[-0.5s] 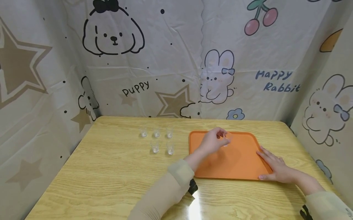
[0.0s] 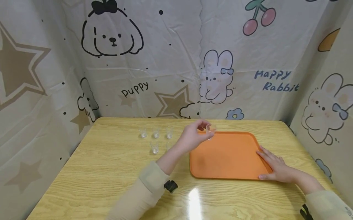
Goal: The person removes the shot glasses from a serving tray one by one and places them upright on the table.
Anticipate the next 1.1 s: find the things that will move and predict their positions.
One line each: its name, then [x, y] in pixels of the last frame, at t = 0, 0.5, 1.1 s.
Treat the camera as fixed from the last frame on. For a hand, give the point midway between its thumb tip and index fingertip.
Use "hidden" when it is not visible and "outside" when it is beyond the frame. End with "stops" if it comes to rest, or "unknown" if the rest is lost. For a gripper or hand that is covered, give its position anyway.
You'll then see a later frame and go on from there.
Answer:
clear shot glass: [211, 131] [174, 127] [141, 139]
left hand: [211, 129] [176, 124] [143, 134]

